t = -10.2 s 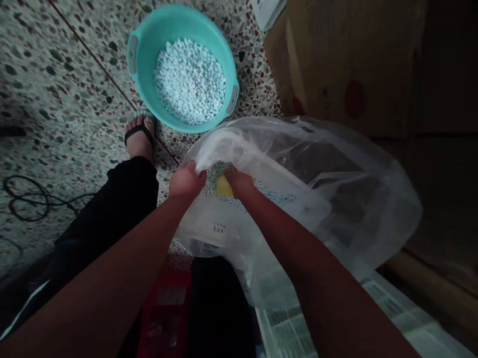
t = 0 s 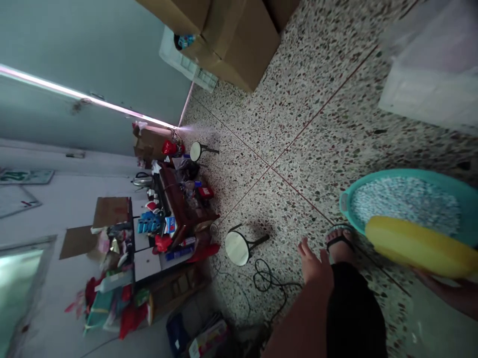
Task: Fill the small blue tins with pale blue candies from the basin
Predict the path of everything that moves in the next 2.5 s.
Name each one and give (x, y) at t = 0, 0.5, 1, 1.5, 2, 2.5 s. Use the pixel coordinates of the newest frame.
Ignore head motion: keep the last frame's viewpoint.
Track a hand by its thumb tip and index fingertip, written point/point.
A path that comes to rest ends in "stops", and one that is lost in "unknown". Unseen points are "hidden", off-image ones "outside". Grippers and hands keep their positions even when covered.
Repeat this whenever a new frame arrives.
large translucent plastic bag: (444, 323) (444, 323) outside outside hidden hidden
left hand: (326, 253)/(310, 239) (404, 312)/(389, 302) outside/(473, 313) outside outside outside

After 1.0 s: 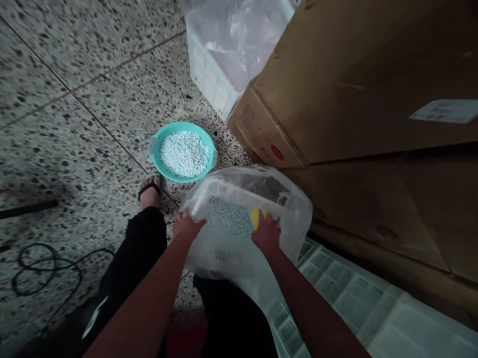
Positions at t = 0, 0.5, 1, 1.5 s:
yellow plastic bowl: (258, 218) (245, 221) (233, 222) (223, 222)
large translucent plastic bag: (246, 221) (253, 214) (261, 212) (270, 220)
right hand: (256, 233)/(260, 212) (243, 221)/(250, 216) unknown

